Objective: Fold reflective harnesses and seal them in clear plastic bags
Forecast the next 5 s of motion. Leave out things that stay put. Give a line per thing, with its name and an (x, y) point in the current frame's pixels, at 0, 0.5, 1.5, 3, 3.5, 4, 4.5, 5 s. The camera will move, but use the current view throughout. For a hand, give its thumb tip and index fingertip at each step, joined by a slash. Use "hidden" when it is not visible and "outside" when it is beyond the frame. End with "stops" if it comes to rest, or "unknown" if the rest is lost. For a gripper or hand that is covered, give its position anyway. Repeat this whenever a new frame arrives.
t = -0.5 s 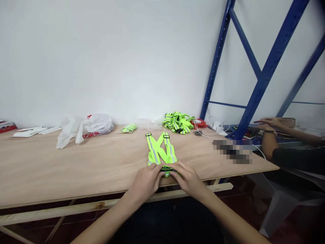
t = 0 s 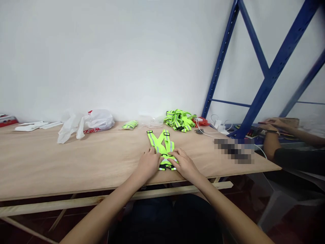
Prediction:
neon yellow reflective harness: (162, 152) (163, 151) (164, 158) (163, 166) (162, 159) (161, 158) (161, 157) (160, 174)
left hand: (162, 157)/(159, 158) (160, 159)/(160, 156) (162, 173)/(162, 170) (160, 187)/(161, 168) (157, 167)/(157, 163) (157, 154)/(152, 153) (157, 157)/(156, 153) (153, 187)/(157, 170)
right hand: (169, 159)/(167, 155) (173, 165)/(168, 156) (173, 172)/(169, 169) (169, 190)/(164, 165) (168, 171)/(166, 167) (167, 157)/(168, 155) (166, 163)/(164, 152) (166, 188)/(163, 169)

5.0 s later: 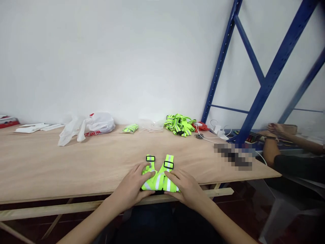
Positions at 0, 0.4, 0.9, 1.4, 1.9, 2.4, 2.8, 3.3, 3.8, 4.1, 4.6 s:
neon yellow reflective harness: (160, 178) (162, 167) (161, 163) (161, 163) (160, 164) (158, 162) (163, 160) (164, 160) (165, 158) stops
left hand: (153, 191)/(157, 174) (157, 165)/(153, 166) (158, 157)/(151, 155) (157, 156)/(152, 155) (157, 157)/(154, 150) (158, 157)/(155, 150) (163, 155)/(159, 142) (160, 154)/(157, 149) (166, 154)/(160, 153) (168, 155)/(161, 150) (169, 156)/(168, 152)
right hand: (166, 192)/(163, 173) (166, 166)/(165, 166) (165, 157)/(169, 158) (165, 157)/(167, 157) (164, 159)/(160, 156) (158, 171)/(158, 153) (162, 168)/(158, 152) (166, 167)/(162, 152) (167, 166)/(164, 151) (168, 166)/(164, 151) (164, 168)/(164, 150)

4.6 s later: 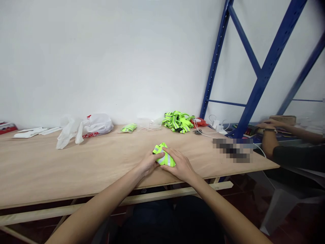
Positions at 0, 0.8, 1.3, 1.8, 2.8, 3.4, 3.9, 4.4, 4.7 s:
neon yellow reflective harness: (164, 155) (165, 154) (168, 157) (183, 154) (184, 154) (183, 159) (181, 163) (179, 164) (178, 163)
clear plastic zip bag: hidden hidden (152, 124) (161, 111) (148, 151) (156, 158) (161, 161) (164, 161) (164, 160)
left hand: (167, 153)/(166, 150) (157, 136)/(156, 135) (158, 132)/(159, 126) (153, 101)/(154, 104) (159, 160)/(161, 140) (169, 168)/(177, 142) (176, 173)/(182, 147) (177, 176)/(183, 155) (178, 175)/(182, 156)
right hand: (162, 165)/(161, 147) (165, 160)/(164, 146) (167, 164)/(167, 147) (182, 161)/(181, 146) (182, 159)/(183, 147) (182, 164)/(179, 150) (182, 169)/(178, 153) (178, 165)/(179, 158) (176, 164)/(179, 159)

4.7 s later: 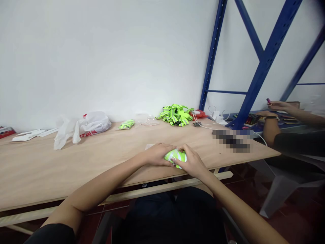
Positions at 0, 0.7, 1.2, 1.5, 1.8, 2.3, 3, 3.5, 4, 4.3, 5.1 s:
neon yellow reflective harness: (176, 157) (178, 156) (172, 159) (170, 159) (164, 156) (157, 153) (155, 153) stops
left hand: (176, 168)/(180, 150) (179, 165)/(183, 151) (176, 169)/(181, 151) (175, 173)/(180, 153) (177, 173)/(181, 152) (179, 161)/(180, 151) (183, 161)/(183, 151) (181, 159)/(181, 146) (183, 166)/(183, 145) (174, 157)/(177, 155) (173, 158)/(174, 152)
right hand: (174, 158)/(177, 153) (181, 160)/(177, 150) (179, 166)/(175, 156) (176, 163)/(173, 156) (174, 161)/(175, 161) (175, 162)/(169, 162) (171, 165)/(159, 159) (187, 159)/(181, 160) (183, 163)/(170, 160) (184, 163)/(172, 160) (185, 163)/(173, 162)

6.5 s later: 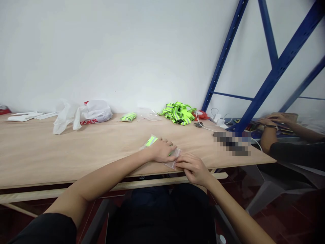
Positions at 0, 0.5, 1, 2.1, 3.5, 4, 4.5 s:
right hand: (185, 165)/(174, 168) (187, 161)/(176, 163) (188, 158)/(177, 155) (183, 169)/(172, 170) (185, 167)/(173, 164) (183, 166)/(172, 166) (184, 162)/(175, 158)

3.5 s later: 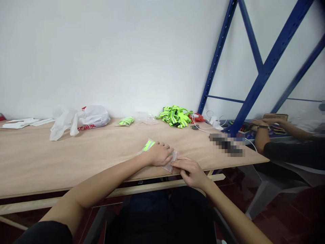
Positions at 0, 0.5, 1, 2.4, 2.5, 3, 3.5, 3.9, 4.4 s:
neon yellow reflective harness: (154, 150) (154, 150) (154, 149) (154, 149) (154, 149) (154, 149) (154, 149) (161, 153) (158, 149)
left hand: (172, 157)/(172, 151) (173, 157)/(172, 151) (173, 158)/(172, 151) (173, 158)/(172, 152) (173, 158)/(171, 152) (173, 157)/(172, 151) (173, 157)/(172, 151) (170, 140)/(172, 131) (143, 125)/(144, 124)
right hand: (182, 169)/(170, 166) (180, 168)/(170, 168) (181, 164)/(172, 160) (182, 163)/(172, 160) (182, 164)/(172, 162) (181, 164)/(172, 165) (181, 166)/(171, 168) (182, 166)/(171, 167) (171, 171)/(167, 157)

